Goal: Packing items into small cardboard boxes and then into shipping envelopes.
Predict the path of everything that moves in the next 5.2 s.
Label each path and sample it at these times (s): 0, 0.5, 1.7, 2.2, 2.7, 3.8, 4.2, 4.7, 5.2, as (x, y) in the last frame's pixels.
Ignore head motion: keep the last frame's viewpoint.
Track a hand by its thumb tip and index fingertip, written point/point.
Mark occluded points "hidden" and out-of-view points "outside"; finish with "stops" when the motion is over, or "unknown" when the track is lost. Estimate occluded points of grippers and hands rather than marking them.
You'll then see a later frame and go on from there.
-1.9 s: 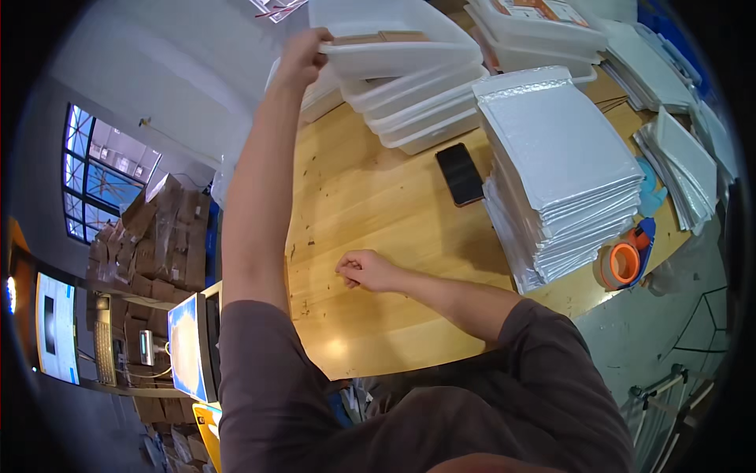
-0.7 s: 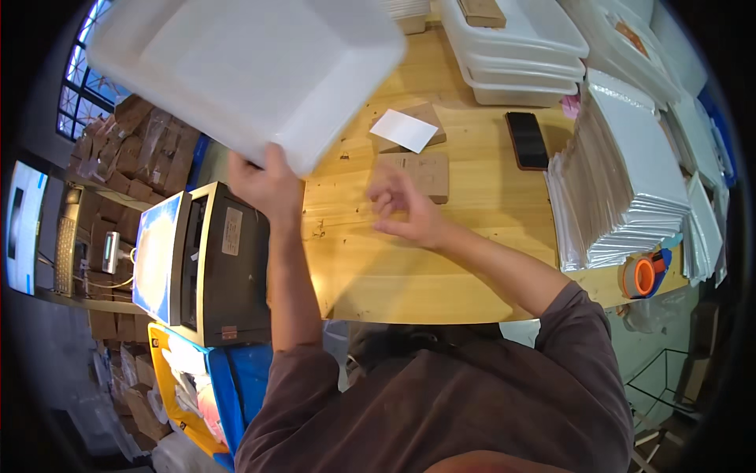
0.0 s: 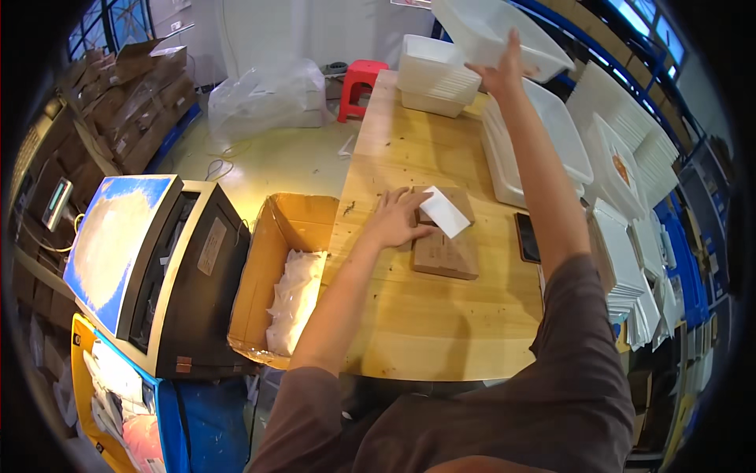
white plastic tray: (499, 35) (435, 57) stops
small brown cardboard box: (445, 254) (436, 255) (433, 251) (458, 205) (443, 196) (452, 227) (441, 223) (460, 238) (460, 238)
small brown cardboard box: (455, 203) (455, 203) (455, 203) (455, 203) (441, 221) (447, 246) (434, 248) (454, 259) (454, 259)
white shipping label: (444, 210) (429, 217) (382, 160) (381, 181) (391, 185) stops
left hand: (431, 225)/(428, 196) (411, 212)/(416, 199) (381, 191)/(378, 186) (368, 189)/(360, 172) (419, 216)/(411, 202) (420, 239)/(418, 193) (383, 210)/(369, 188) (448, 307)/(451, 278) (465, 321)/(476, 297)
right hand: (507, 32)/(504, 40) (442, 242)/(455, 203) (447, 280)/(448, 242) (460, 242)/(481, 201) (449, 208)/(464, 184) (452, 259)/(482, 217) (451, 251)/(461, 219) (629, 343)/(635, 332) (586, 237)/(587, 236)

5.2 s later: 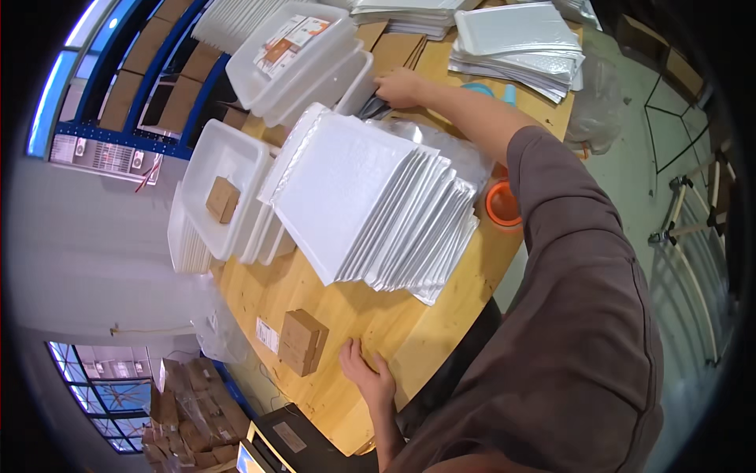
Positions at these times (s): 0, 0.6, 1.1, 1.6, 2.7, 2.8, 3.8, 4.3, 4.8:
small brown cardboard box: (298, 341) (298, 341) (298, 341) (298, 341) (259, 348) (258, 347) (299, 273) (300, 270) (291, 281)
small brown cardboard box: (315, 348) (315, 348) (315, 348) (315, 348) (257, 331) (259, 331) (293, 255) (296, 252) (289, 288)
light blue poly mailer: (373, 106) (375, 106) (380, 93) hidden (337, 320) (328, 333) (327, 333) (318, 330) (308, 342)
left hand: (377, 356)/(358, 341) (381, 355)/(364, 340) (381, 354)/(367, 340) (387, 350)/(372, 335) (282, 347)/(255, 356) (283, 347)/(254, 356) (318, 337)/(297, 327) (311, 335)/(289, 334) (296, 346)/(273, 333)
right hand: (390, 97)/(390, 93) (371, 91)/(372, 91) (368, 71)/(365, 71) (158, 40)/(178, 39) (323, 330)/(303, 318) (305, 333)/(289, 319) (317, 277)/(308, 242) (318, 275)/(312, 245) (308, 284)/(304, 255)

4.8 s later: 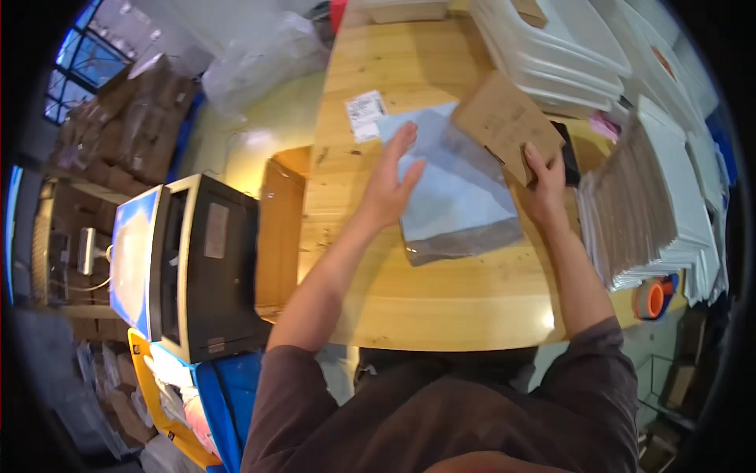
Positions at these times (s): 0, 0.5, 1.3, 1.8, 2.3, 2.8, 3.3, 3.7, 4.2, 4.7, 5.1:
small brown cardboard box: (506, 125) (472, 167) (464, 164) (459, 163) (458, 172) (490, 194) (488, 123) (497, 154) (452, 238) (438, 214) (444, 217)
small brown cardboard box: (509, 129) (474, 144) (488, 178) (493, 186) (496, 187) (482, 168) (486, 158) (519, 132) (459, 198) (459, 184) (463, 184)
light blue poly mailer: (451, 183) (427, 164) (427, 164) (427, 164) (427, 164) (427, 164) (427, 164) (428, 168) (402, 147) (387, 138) (386, 137)
left hand: (424, 168)/(410, 126) (439, 192)/(437, 147) (444, 178)/(448, 160) (459, 210)/(456, 171) (466, 206)/(463, 167) (460, 211)/(475, 166) (436, 221)/(435, 201) (419, 176)/(416, 171) (391, 152)/(388, 145) (395, 158)/(392, 146) (384, 173)/(382, 149)
right hand: (525, 152)/(536, 130) (510, 162)/(531, 122) (515, 172)/(496, 153) (482, 185)/(518, 144) (485, 189)/(525, 145) (506, 198)/(511, 133) (507, 169)/(518, 141) (553, 146)/(535, 139) (493, 192)/(485, 192) (492, 187)/(478, 183) (496, 183)/(483, 182)

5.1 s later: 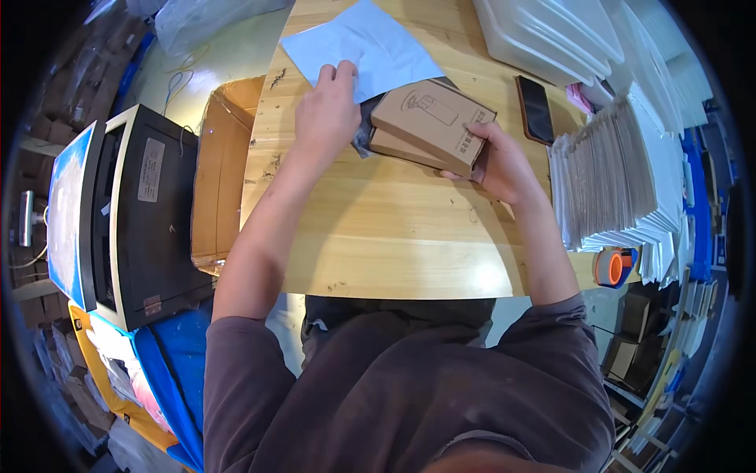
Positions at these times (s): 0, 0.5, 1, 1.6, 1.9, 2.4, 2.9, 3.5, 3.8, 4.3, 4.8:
small brown cardboard box: (411, 151) (411, 130) (416, 105) hidden hidden hidden hidden hidden hidden hidden hidden
small brown cardboard box: (435, 119) (436, 105) (457, 96) (475, 98) (471, 100) (478, 96) (504, 111) hidden hidden hidden hidden
light blue poly mailer: (364, 53) (366, 44) (380, 37) (394, 32) (412, 30) (451, 8) (542, 62) (503, 51) (532, 77) (477, 116) (466, 112)
left hand: (347, 99)/(350, 72) (347, 98)/(350, 80) (378, 90)/(395, 74) (417, 121)/(434, 92) (411, 117)/(429, 82) (445, 57)/(457, 33) (529, 86)/(539, 66) (540, 151)/(555, 142) (545, 186)/(567, 169) (418, 180)/(423, 146) (435, 184)/(441, 149)
right hand: (474, 122)/(456, 121) (475, 116)/(470, 110) (482, 114)/(465, 102) (484, 123)/(469, 105) (477, 128)/(475, 112) (469, 128)/(492, 100) (478, 123)/(522, 94) (470, 128)/(501, 103) (510, 109)/(509, 92) (473, 116)/(462, 105) (441, 140)/(459, 106)

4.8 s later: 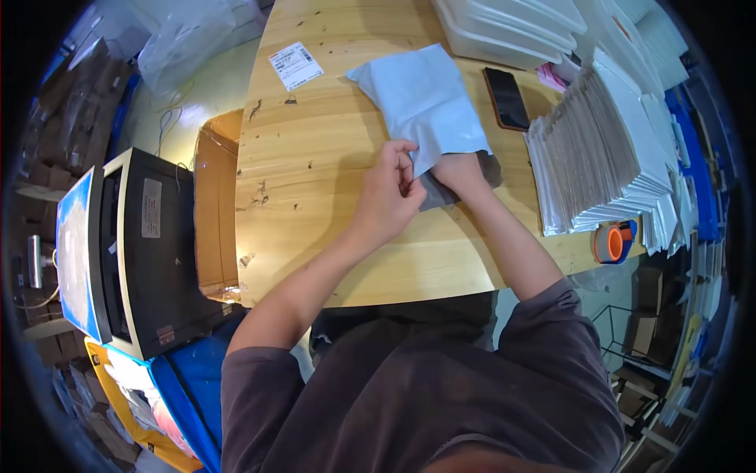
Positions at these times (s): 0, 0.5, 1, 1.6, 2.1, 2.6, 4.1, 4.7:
light blue poly mailer: (428, 112) (433, 102) (430, 104) (429, 105) (415, 121) (422, 152) (421, 247) (420, 225)
left hand: (414, 187)/(413, 153) (426, 178)/(424, 147) (421, 179)/(418, 147) (421, 180)/(420, 146) (369, 187)/(367, 156) (366, 247)/(372, 256) (362, 269)/(372, 242) (371, 276)/(386, 262)
right hand: (416, 144)/(429, 108) (439, 134)/(447, 107) (447, 132)/(451, 111) (437, 127)/(443, 102) (415, 147)/(418, 110) (401, 246)/(397, 217) (500, 240)/(498, 223) (472, 259)/(459, 251)

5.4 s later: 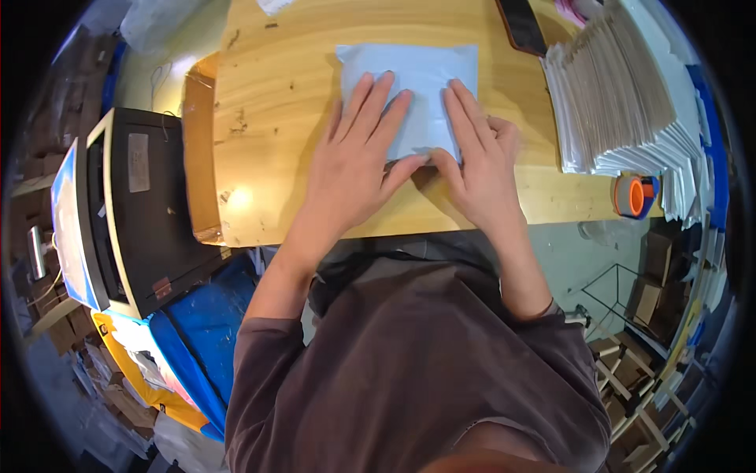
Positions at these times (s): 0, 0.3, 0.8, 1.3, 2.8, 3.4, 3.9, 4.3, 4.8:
white shipping label: (274, 5) outside outside (442, 6) (458, 31) (429, 33) (431, 33) (393, 25) outside
light blue poly mailer: (410, 101) (379, 64) (366, 3) stops
left hand: (415, 150)/(409, 101) (276, 0)/(242, 2) (302, 1)/(305, 1) (400, 62)/(406, 56) (379, 51)/(385, 40) (387, 48)/(397, 43) (384, 45)/(395, 45) (405, 69)/(411, 62) (194, 35)/(194, 31)
right hand: (451, 144)/(462, 103) (425, 87)/(436, 48) (434, 44)/(445, 14) (442, 38)/(436, 34) (469, 48)/(475, 35) (463, 46)/(442, 27) (468, 38)/(444, 15) (432, 63)/(423, 51) (541, 12)/(518, 1)

